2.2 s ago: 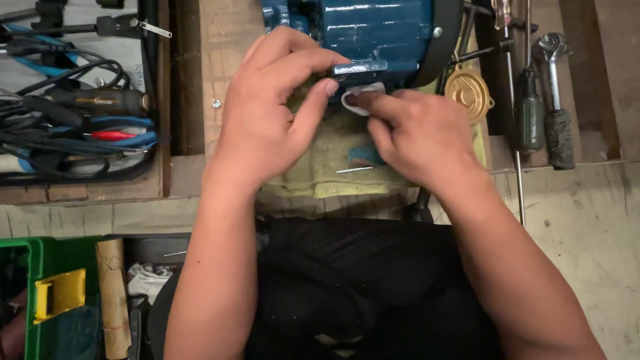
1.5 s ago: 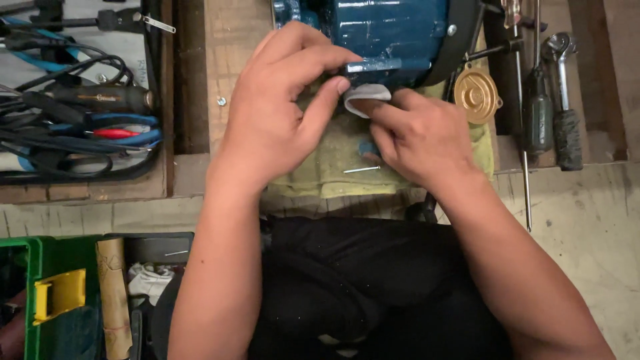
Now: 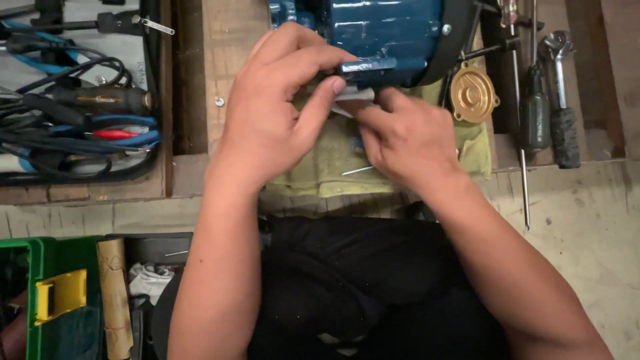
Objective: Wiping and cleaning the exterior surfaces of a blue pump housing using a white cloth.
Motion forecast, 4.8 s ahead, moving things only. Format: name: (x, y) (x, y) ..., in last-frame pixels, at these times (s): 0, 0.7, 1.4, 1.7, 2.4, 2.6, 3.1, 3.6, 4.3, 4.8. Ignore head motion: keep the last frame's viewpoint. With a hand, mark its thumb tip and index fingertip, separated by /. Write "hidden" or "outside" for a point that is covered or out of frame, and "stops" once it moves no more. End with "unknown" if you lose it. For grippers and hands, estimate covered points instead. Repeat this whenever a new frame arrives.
white cloth: (354, 98) (373, 98) (378, 95) (417, 96) (415, 60) (411, 48) (410, 45) (407, 86) (403, 83) (435, 31)
blue pump housing: (376, 35) (377, 37) (375, 39) (376, 38) (377, 35) (376, 35) (378, 31) (377, 28) (378, 22) (382, 13)
right hand: (362, 120)/(362, 122) (389, 120)/(365, 106) (398, 122)/(380, 104) (442, 113)/(416, 100) (414, 99)/(399, 77) (408, 81)/(394, 76) (409, 77)/(394, 66) (404, 77)/(389, 60) (411, 72)/(382, 56) (445, 56)/(426, 32)

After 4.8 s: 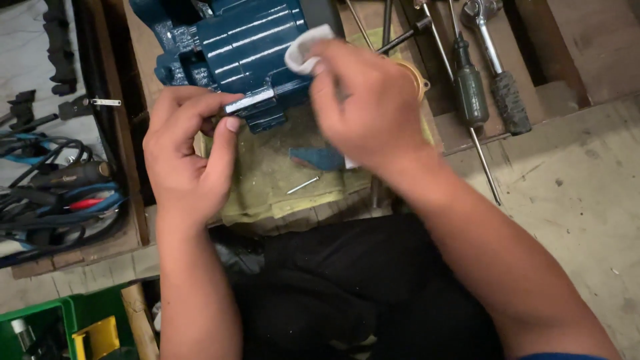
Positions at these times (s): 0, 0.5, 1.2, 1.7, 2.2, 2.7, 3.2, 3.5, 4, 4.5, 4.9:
white cloth: (308, 50) (294, 79) (297, 75) (276, 78) (275, 84) (272, 83) (278, 89) (289, 89) (290, 97) (346, 122) (295, 110)
right hand: (321, 71)/(304, 51) (285, 107)/(275, 89) (291, 67)/(294, 66) (284, 97)/(273, 82) (285, 93)/(272, 84) (284, 89)/(271, 83) (284, 92)/(279, 90) (309, 92)/(299, 87) (299, 95)/(294, 95) (345, 64)/(340, 52) (300, 127)/(290, 115)

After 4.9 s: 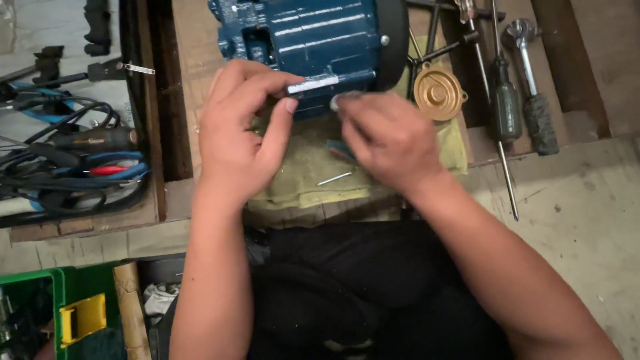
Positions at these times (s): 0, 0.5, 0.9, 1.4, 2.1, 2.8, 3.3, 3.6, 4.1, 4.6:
white cloth: (342, 101) (353, 101) (341, 103) (332, 109) (346, 107) (335, 107) (342, 105) (374, 115) (381, 119) (400, 144)
blue pump housing: (315, 45) (310, 50) (311, 51) (314, 53) (313, 59) (312, 62) (315, 62) (315, 63) (316, 59) (312, 52)
right hand: (344, 118)/(337, 106) (322, 132)/(323, 130) (323, 134)/(326, 131) (322, 139)/(315, 128) (351, 122)/(360, 118) (330, 141)/(318, 116) (320, 127)/(337, 137) (306, 143)/(308, 138) (300, 141)/(305, 129) (315, 129)/(306, 112)

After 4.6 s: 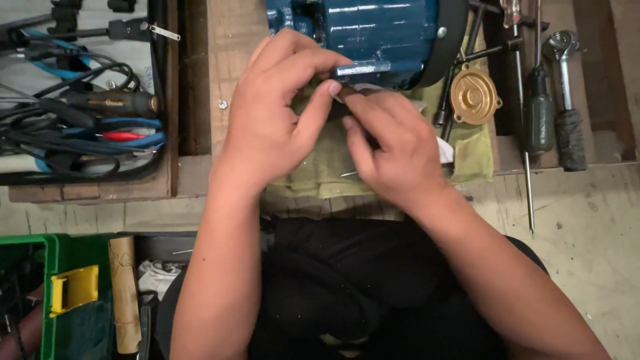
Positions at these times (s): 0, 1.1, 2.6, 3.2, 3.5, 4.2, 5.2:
white cloth: (438, 145) (358, 89) (350, 109) (347, 92) (351, 89) (375, 96) (371, 111)
left hand: (333, 80)/(346, 64) (311, 81)/(343, 64) (307, 92)/(345, 64) stops
right hand: (350, 119)/(343, 100) (357, 125)/(336, 101) (355, 113)/(353, 106) (350, 121)/(343, 100) (349, 124)/(346, 106) (376, 123)/(382, 89) (391, 104)/(386, 95)

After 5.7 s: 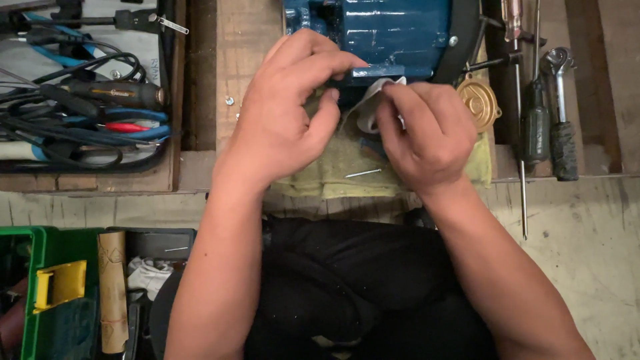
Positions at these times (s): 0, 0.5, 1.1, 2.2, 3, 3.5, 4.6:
white cloth: (370, 103) (364, 106) (377, 90) (429, 87) (411, 115) (411, 120) (412, 96)
blue pump housing: (383, 40) (383, 41) (385, 34) (367, 20) (344, 14) (342, 16) (326, 15)
left hand: (327, 93)/(362, 67) (326, 94)/(361, 66) (358, 83)/(365, 66) (339, 91)/(331, 45) (295, 70)/(301, 35) (296, 69)/(302, 36) (295, 67)/(294, 41)
right hand: (389, 91)/(390, 89) (375, 107)/(384, 84) (388, 100)/(384, 83) (467, 18)/outside (386, 41)/(383, 40) (409, 70)/(376, 62) outside

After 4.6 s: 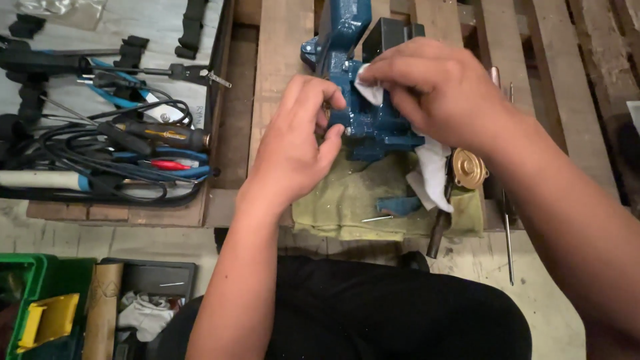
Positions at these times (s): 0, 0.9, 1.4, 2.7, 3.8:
white cloth: (430, 160) (426, 171) (415, 162) (414, 168) (422, 163)
blue pump housing: (368, 95) (347, 90) (353, 89) (357, 90) (360, 92)
left hand: (336, 129)/(340, 111) (332, 131)/(327, 118) (334, 129)/(325, 118) (337, 131)/(325, 106) (338, 131)/(327, 113)
right hand: (394, 84)/(366, 79) (365, 104)/(370, 103) (403, 103)/(385, 92) (399, 82)/(376, 85) (399, 75)/(389, 74)

